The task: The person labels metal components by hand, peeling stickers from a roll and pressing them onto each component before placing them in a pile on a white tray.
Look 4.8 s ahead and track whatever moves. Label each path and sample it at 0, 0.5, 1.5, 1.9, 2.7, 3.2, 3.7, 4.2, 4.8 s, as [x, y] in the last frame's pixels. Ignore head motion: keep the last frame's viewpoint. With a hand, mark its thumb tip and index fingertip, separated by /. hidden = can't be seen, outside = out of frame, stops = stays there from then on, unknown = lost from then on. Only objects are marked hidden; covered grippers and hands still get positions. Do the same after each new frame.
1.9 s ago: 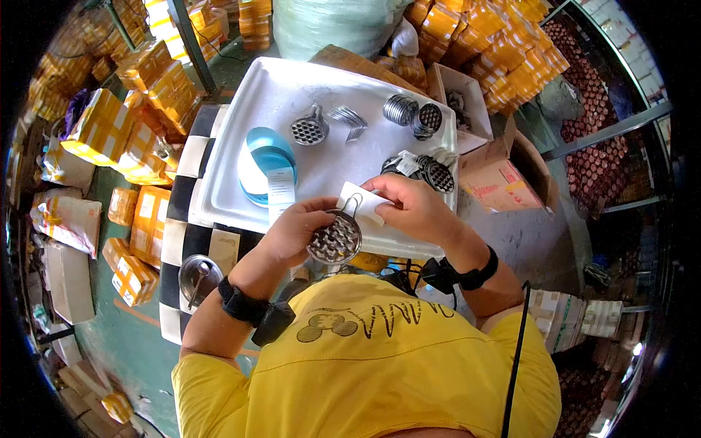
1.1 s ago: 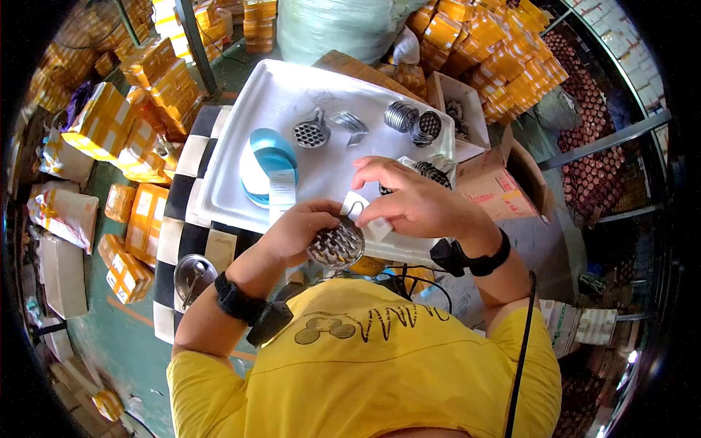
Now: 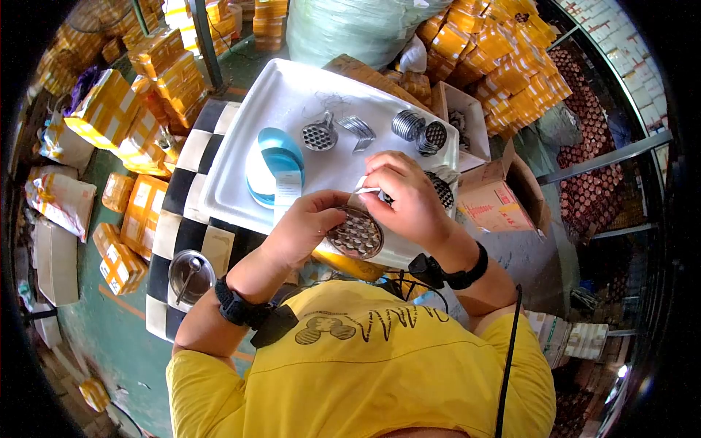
round perforated metal strainer: [354, 232] [353, 228] [359, 241] [354, 247] [346, 258] [351, 266] [364, 259] [402, 194] [402, 194]
white sticker label: [363, 189] [367, 186] [362, 196] [358, 200] [347, 219] [350, 229] [368, 233] [412, 181] [412, 181]
left hand: [346, 215]/[358, 205] [348, 199]/[352, 198] [364, 216]/[355, 206] [363, 211]/[359, 214] [354, 234]/[354, 232] [353, 239]/[348, 240] [347, 238]/[346, 234] [286, 214]/[285, 212] [278, 192]/[295, 195]
right hand: [368, 194]/[375, 187] [373, 188]/[382, 157] [370, 202]/[379, 202] [369, 204]/[370, 207] [361, 227]/[359, 220] [364, 237]/[364, 228] [376, 228]/[373, 222] [360, 198]/[363, 184] [307, 210]/[299, 196]

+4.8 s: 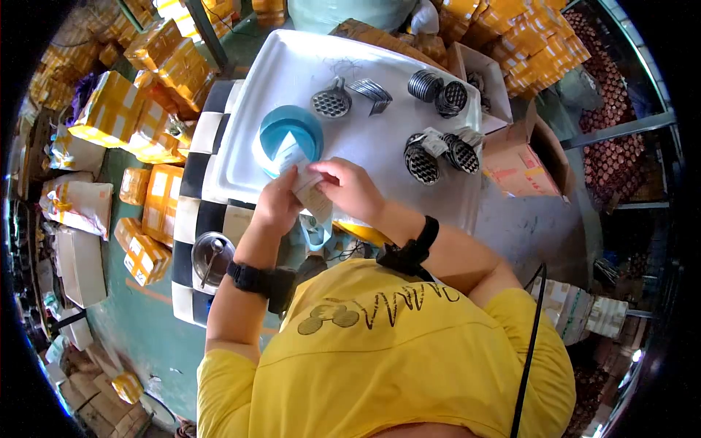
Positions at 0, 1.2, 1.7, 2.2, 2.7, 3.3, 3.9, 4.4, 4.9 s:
round perforated metal strainer: [330, 103] [327, 106] [335, 123] [354, 203] [359, 225] [356, 221] [358, 237] [368, 233] [367, 224]
white sticker label: [309, 184] [495, 193] [450, 183] [400, 163] [385, 189] [380, 188] [388, 207] [375, 189] [371, 183]
left hand: [290, 165]/[309, 167] [314, 93]/[304, 95] [324, 107]/[332, 109] [352, 183]/[355, 181] [365, 206]/[375, 194] [359, 197]/[370, 194] [365, 209]/[376, 212] [362, 206]/[374, 206] [354, 200]/[370, 193]
right hand: [322, 182]/[313, 167] [499, 207]/[508, 193] [457, 195]/[454, 186] [413, 172]/[409, 150] [398, 192]/[388, 165] [394, 195]/[384, 167] [400, 217]/[389, 213] [391, 187]/[392, 177] [388, 186]/[392, 176]

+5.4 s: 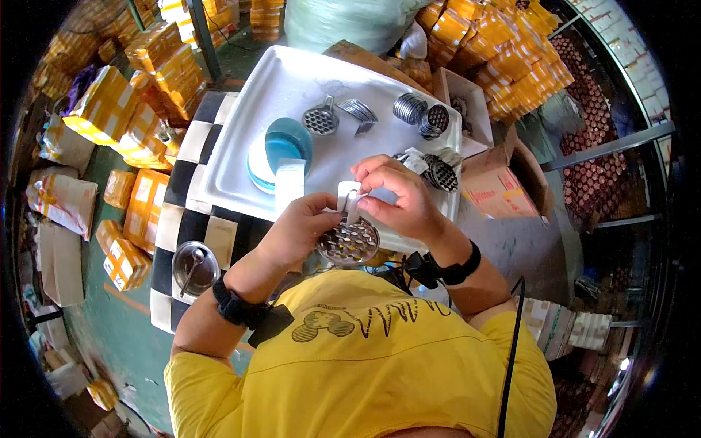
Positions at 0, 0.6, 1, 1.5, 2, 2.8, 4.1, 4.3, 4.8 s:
white sticker label: [350, 197] [352, 190] [350, 186] [350, 182] [350, 182] [351, 184] [358, 193] [362, 203] [359, 212]
left hand: [344, 217]/[350, 212] [335, 210]/[343, 206] [331, 206]/[341, 202] [335, 201]/[342, 199] [343, 201]/[346, 202] [339, 202]/[346, 206] [350, 211]/[353, 199] [356, 214]/[358, 201] [358, 211]/[352, 209]
right hand: [363, 201]/[369, 192] [359, 190]/[368, 181] [358, 191]/[366, 181] [360, 185]/[366, 177] [355, 188]/[363, 180] [351, 191]/[351, 186] [359, 206]/[360, 200] [370, 220]/[372, 210] [365, 221]/[368, 210]

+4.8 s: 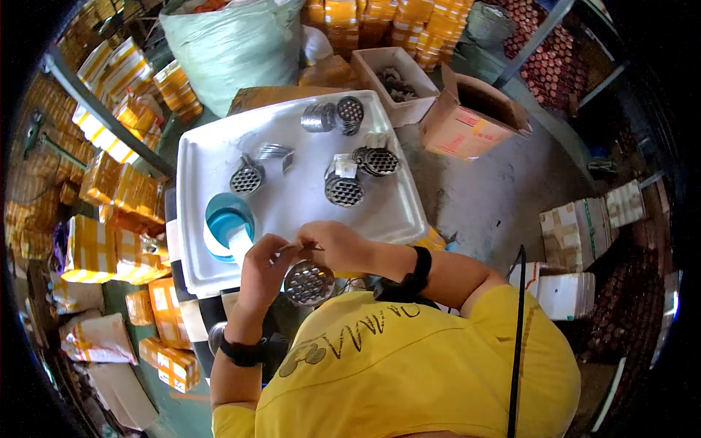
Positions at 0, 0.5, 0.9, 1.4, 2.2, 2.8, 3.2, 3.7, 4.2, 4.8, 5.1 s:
round perforated metal strainer: [309, 283] [319, 277] [318, 273] [329, 282] [339, 194] [345, 192] stops
white sticker label: [296, 250] [306, 246] [304, 241] [320, 254] [339, 161] [345, 168] stops
white sticker label: hidden hidden hidden hidden hidden [245, 248] [257, 248] [260, 248] [346, 159] [421, 169] [422, 174]
left hand: [292, 250]/[288, 250] [296, 261]/[293, 260] [296, 254]/[295, 258] [310, 263]/[307, 264] [215, 222]/[215, 223] [250, 271]/[245, 265] [241, 238]/[256, 236] [243, 238]/[258, 234] [253, 244]/[245, 256] [233, 176]/[222, 173] [233, 184]/[226, 186]
right hand: [303, 255]/[302, 245] [303, 251]/[300, 242] [306, 254]/[301, 246] [317, 247]/[314, 247] [319, 182]/[320, 178] [260, 257]/[259, 251] [262, 245]/[258, 236] [267, 239]/[265, 238] [362, 161]/[368, 158] [432, 176]/[430, 174] [434, 182]/[431, 178]

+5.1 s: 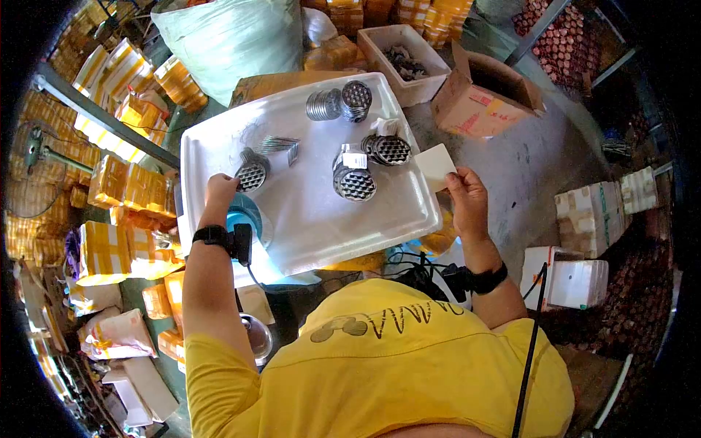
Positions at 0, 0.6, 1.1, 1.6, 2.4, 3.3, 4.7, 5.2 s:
round perforated metal strainer: [250, 175] [251, 174] [254, 185] [312, 222] [309, 227] [302, 243] [302, 259] [304, 267]
stack of metal strainers: [253, 174] [253, 173] [257, 180] [314, 220] [313, 219] [290, 215] stops
white sticker label: [435, 166] [450, 185] [436, 173] [427, 177] [410, 176] [318, 199] [299, 232] [299, 240]
left hand: [238, 180]/[231, 183] [251, 164]/[249, 151] [246, 170]/[245, 153] [309, 211]/[303, 193] [294, 234]/[289, 230] [290, 236]/[303, 222] [292, 246]/[303, 230] [294, 254]/[307, 240]
right hand: [448, 176]/[445, 171] [462, 195]/[460, 192] [448, 183]/[446, 178] [440, 186]/[436, 183] [425, 184]/[421, 182] [335, 202]/[327, 190] [310, 234]/[296, 212] [318, 231]/[302, 242]

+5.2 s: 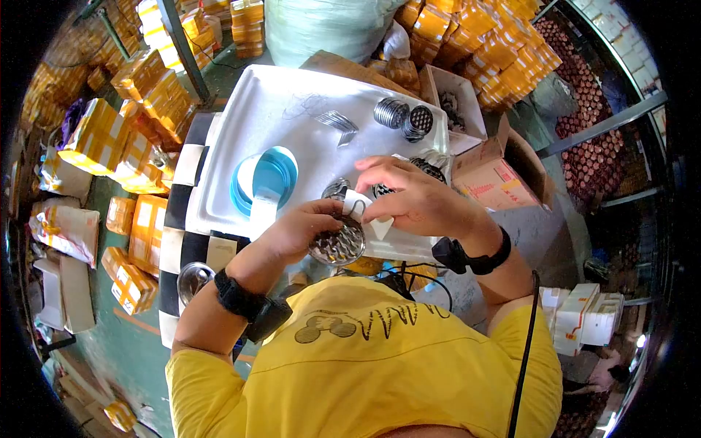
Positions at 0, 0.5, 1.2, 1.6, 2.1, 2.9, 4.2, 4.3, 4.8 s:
round perforated metal strainer: [337, 241] [334, 233] [345, 227] [343, 227] [345, 226] [344, 225] [346, 244] stops
white sticker label: [367, 211] [343, 194] [345, 190] [345, 187] [343, 189] [341, 181] [345, 196] [346, 195] [350, 190]
left hand: [343, 223]/[356, 216] [334, 213]/[347, 206] [333, 212]/[345, 200] [329, 207]/[342, 197] [331, 202]/[342, 196] [334, 198]/[338, 198] [342, 202]/[337, 192] [342, 201]/[335, 199] [343, 194]/[335, 193]
right hand: [386, 211]/[374, 214] [364, 211]/[359, 207] [358, 193]/[361, 184] [356, 187]/[360, 178] [350, 183]/[356, 177] [349, 184]/[347, 167] [338, 207]/[360, 200] [335, 207]/[358, 202] [343, 206]/[348, 202]

